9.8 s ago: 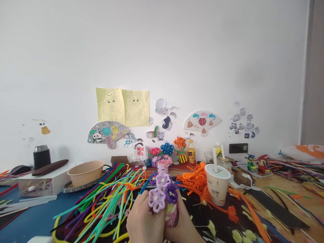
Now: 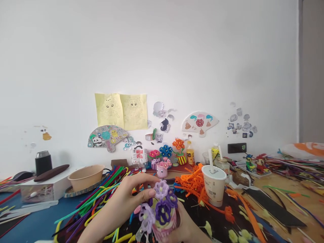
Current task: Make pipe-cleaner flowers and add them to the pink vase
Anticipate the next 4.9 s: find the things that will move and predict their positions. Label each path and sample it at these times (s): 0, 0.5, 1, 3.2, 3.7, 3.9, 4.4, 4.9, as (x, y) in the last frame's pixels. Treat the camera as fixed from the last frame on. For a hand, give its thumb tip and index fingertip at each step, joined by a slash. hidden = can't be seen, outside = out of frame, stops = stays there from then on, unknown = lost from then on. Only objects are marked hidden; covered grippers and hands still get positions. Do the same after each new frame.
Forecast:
pink vase with purple pipe-cleaner flowers: (163, 215) (171, 215) (172, 213) (169, 199) stops
left hand: (156, 189)/(160, 186) (156, 182)/(162, 189) (147, 178)/(155, 180) (164, 190)/(168, 189) (163, 197)/(163, 206) (159, 196)/(161, 204) (156, 196)/(155, 208) (158, 194)/(155, 207)
right hand: outside/(158, 193) (164, 219)/(155, 213) (167, 210)/(159, 205) (159, 213)/(165, 183) (157, 210)/(161, 185) (155, 216)/(167, 182) (156, 219)/(165, 188) (155, 218)/(163, 187)

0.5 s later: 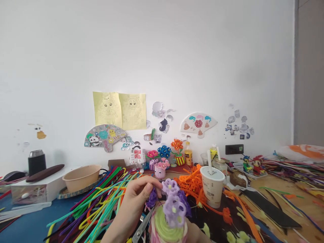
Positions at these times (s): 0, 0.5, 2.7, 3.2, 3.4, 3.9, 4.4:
pink vase with purple pipe-cleaner flowers: (170, 217) (170, 215) (168, 201) (168, 202) stops
left hand: (155, 184)/(161, 191) (145, 179)/(153, 182) (162, 192)/(167, 190) (161, 199)/(162, 209) (157, 198)/(160, 206) (155, 198)/(153, 210) (156, 196)/(153, 209)
right hand: (163, 221)/(153, 216) (166, 212)/(157, 207) (157, 215)/(164, 184) (155, 212)/(159, 187) (153, 219)/(166, 184) (154, 221)/(163, 189) (153, 221)/(162, 188)

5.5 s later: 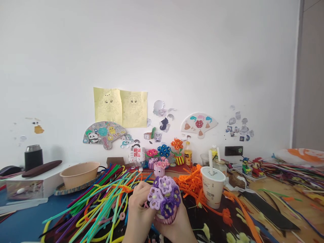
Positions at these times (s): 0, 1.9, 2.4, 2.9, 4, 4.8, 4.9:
left hand: (157, 195)/(153, 211) (156, 195)/(163, 181) (157, 198)/(164, 189) (144, 187)/(148, 180) (153, 186)/(155, 192) (153, 193)/(152, 184) (153, 192)/(152, 185)

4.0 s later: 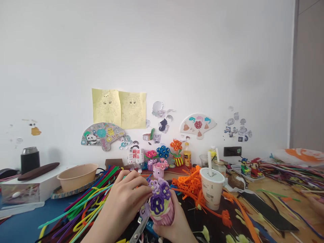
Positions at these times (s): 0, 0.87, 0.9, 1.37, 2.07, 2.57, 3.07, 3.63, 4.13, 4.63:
pink vase with purple pipe-cleaner flowers: (162, 204) (164, 201) (164, 201) (163, 202) (167, 196) (163, 198) (158, 211) (157, 215) (157, 216) (168, 197)
left hand: (152, 189)/(154, 195) (152, 196)/(150, 187) (152, 195)/(151, 188) (152, 194)/(151, 186) (151, 202)/(154, 190) (157, 200)/(158, 192) (154, 194)/(154, 195) (155, 201)/(154, 197) (153, 201)/(152, 191) (158, 201)/(156, 191)
right hand: (152, 230)/(160, 192) (155, 226)/(162, 191) (155, 226)/(162, 191) (153, 227)/(163, 191) (158, 212)/(172, 185) (162, 212)/(162, 187) (165, 230)/(153, 204) outside/(148, 214) outside/(152, 203) unknown

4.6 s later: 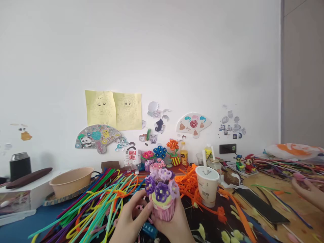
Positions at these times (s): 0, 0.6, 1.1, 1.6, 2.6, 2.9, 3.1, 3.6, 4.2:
pink vase with purple pipe-cleaner flowers: (163, 198) (160, 199) (158, 203) (158, 204) (159, 205) (159, 202) stops
left hand: (153, 203)/(152, 193) (151, 202)/(149, 199) (149, 210)/(153, 212) (152, 210)/(152, 215) (152, 210)/(151, 222) (155, 211)/(151, 211) (155, 214)/(152, 208) (157, 214)/(152, 208) (161, 210)/(154, 205)

